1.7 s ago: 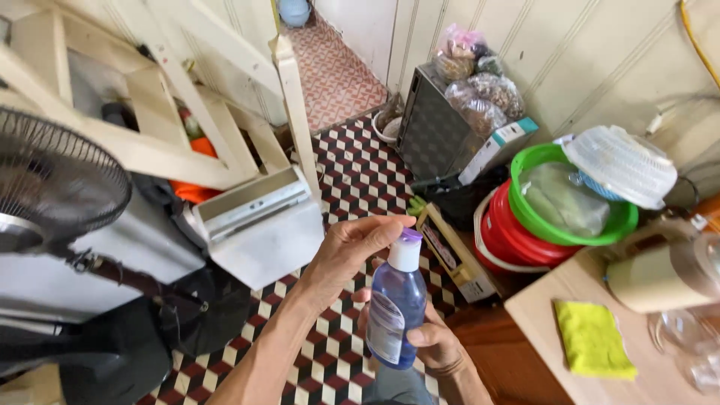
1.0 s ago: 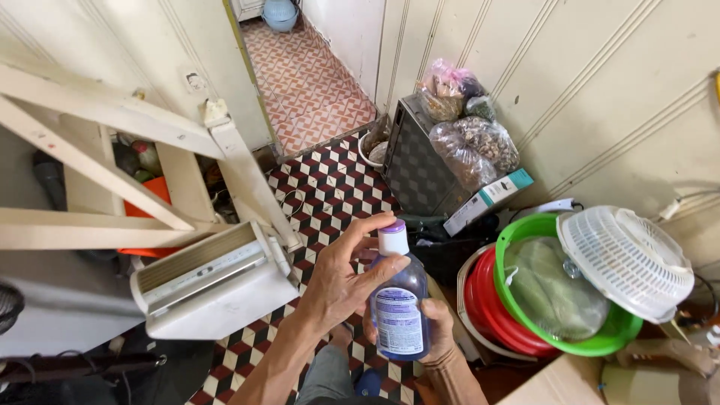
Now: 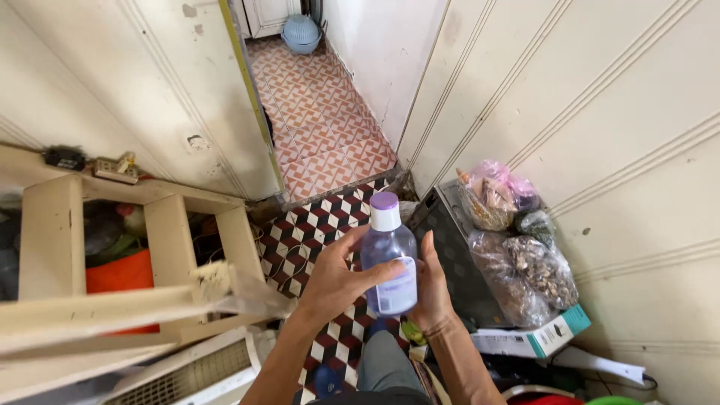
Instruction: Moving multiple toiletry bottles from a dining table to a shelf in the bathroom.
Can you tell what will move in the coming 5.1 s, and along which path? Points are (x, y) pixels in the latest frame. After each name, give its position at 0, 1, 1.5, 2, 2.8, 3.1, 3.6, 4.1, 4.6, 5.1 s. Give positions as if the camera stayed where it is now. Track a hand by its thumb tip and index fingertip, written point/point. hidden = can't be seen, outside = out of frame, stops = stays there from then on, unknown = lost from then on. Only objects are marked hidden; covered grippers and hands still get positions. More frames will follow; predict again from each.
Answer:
blue Nivea bottle with purple cap: (388, 256) (411, 10) outside outside outside outside outside outside outside outside
left hand: (397, 271)/(391, 241) (364, 33)/(371, 36) outside outside outside outside outside outside outside outside
right hand: (434, 237)/(381, 249) (418, 19)/(388, 18) outside outside outside outside outside outside outside outside

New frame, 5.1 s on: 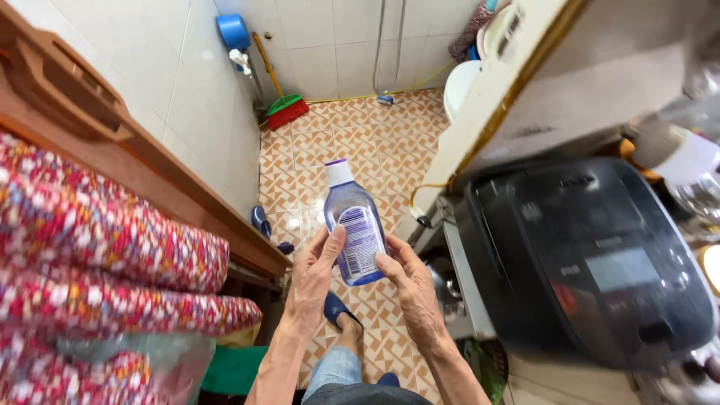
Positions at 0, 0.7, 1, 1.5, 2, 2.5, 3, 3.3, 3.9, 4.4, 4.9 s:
blue Nivea bottle with purple cap: (353, 225) (347, 112) (358, 81) (384, 40) (434, 24) (480, 27) (537, 24) (565, 22) (708, 46) (706, 84) (699, 86)
left hand: (338, 235)/(352, 225) (320, 104)/(346, 117) (345, 68)/(358, 83) (393, 40)/(385, 33) (432, 23)/outside (477, 10)/(481, 7) (532, 10)/(545, 6) (559, 2)/outside (702, 46)/(713, 37) (694, 84)/(712, 74) (681, 83)/(705, 74)
right hand: (380, 257)/(377, 237) (360, 135)/(367, 127) (365, 105)/(374, 101) (378, 64)/(397, 56) (413, 35)/(452, 31) (455, 38)/(480, 46) (519, 26)/(541, 38) (545, 29)/(569, 41) (647, 35)/(674, 56) (651, 59)/(670, 79) (645, 57)/(663, 78)

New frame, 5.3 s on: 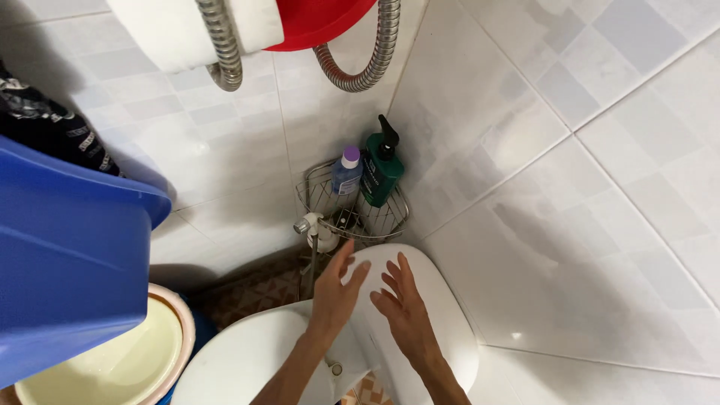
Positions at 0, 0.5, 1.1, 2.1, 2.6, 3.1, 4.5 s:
left hand: (366, 265)/(350, 241) (407, 395)/(394, 368) outside outside outside outside outside
right hand: (376, 293)/(398, 252) outside/(460, 367) outside outside outside outside outside

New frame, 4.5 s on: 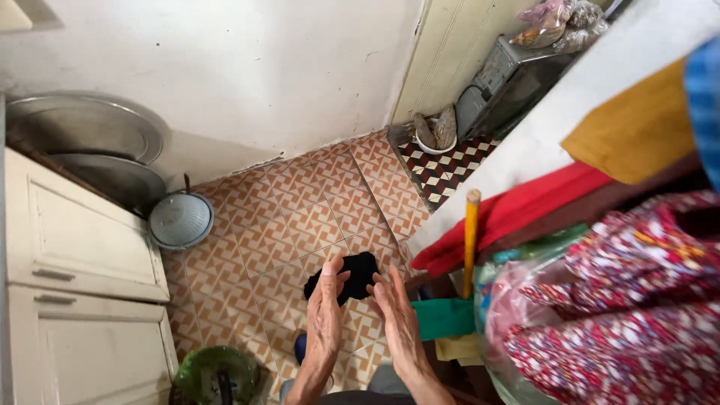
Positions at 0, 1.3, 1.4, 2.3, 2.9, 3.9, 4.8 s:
left hand: (324, 269)/(337, 257) (374, 122)/(380, 137) (384, 115)/(391, 131) (442, 37)/(444, 62) (511, 20)/(508, 45) (670, 31)/(656, 55) outside
right hand: (380, 285)/(393, 268) (406, 140)/(414, 150) (415, 137)/(423, 146) (467, 70)/(472, 92) (533, 55)/(537, 79) (682, 66)/(676, 91) outside

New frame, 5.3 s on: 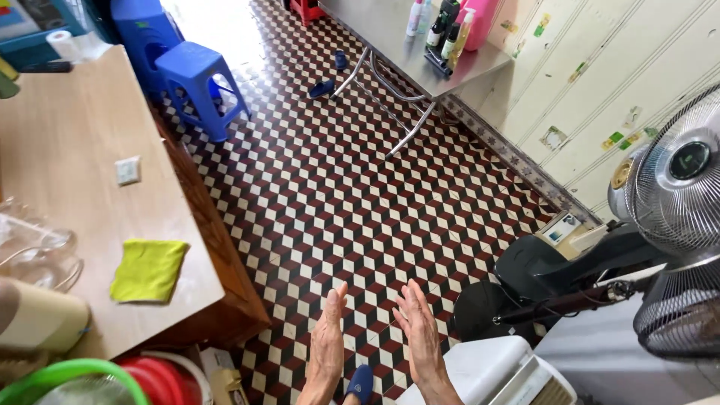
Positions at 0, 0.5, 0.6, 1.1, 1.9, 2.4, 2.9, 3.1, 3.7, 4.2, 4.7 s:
white bottle with pink cap: (414, 17) (414, 17) (414, 17) (414, 17) (414, 17) (414, 17) (414, 17) (414, 17) (416, 19) outside outside
left hand: (328, 294)/(339, 290) (337, 190)/(349, 202) (335, 166)/(348, 181) (310, 96)/(327, 114) (353, 29)/(364, 51) (389, 15)/(395, 38) (422, 14)/(421, 28) (424, 12)/(424, 20) (423, 12)/(417, 9) outside outside
right hand: (414, 295)/(411, 284) (406, 199)/(402, 208) (398, 173)/(395, 183) (354, 94)/(355, 110) (387, 31)/(385, 50) (417, 19)/(413, 38) (431, 9)/(428, 29) (433, 3)/(429, 23) (422, 19)/(416, 37) (435, 1)/(438, 18) outside

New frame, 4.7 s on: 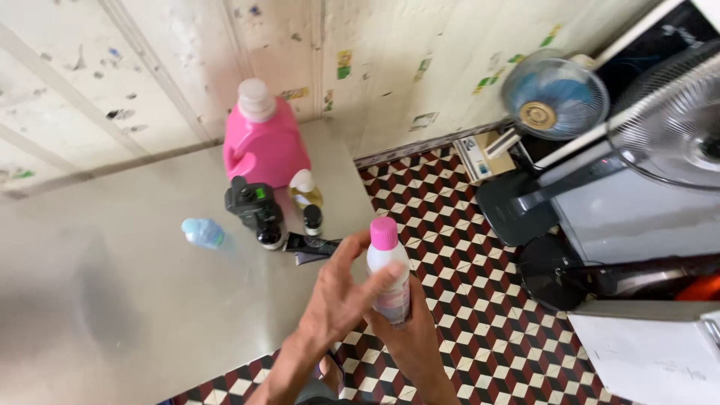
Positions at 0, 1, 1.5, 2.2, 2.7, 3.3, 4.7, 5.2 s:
white bottle with pink cap: (388, 272) outside outside outside outside outside outside outside
left hand: (398, 269)/(375, 235) outside outside outside outside outside outside outside
right hand: (369, 309)/(389, 275) outside outside outside outside outside outside outside

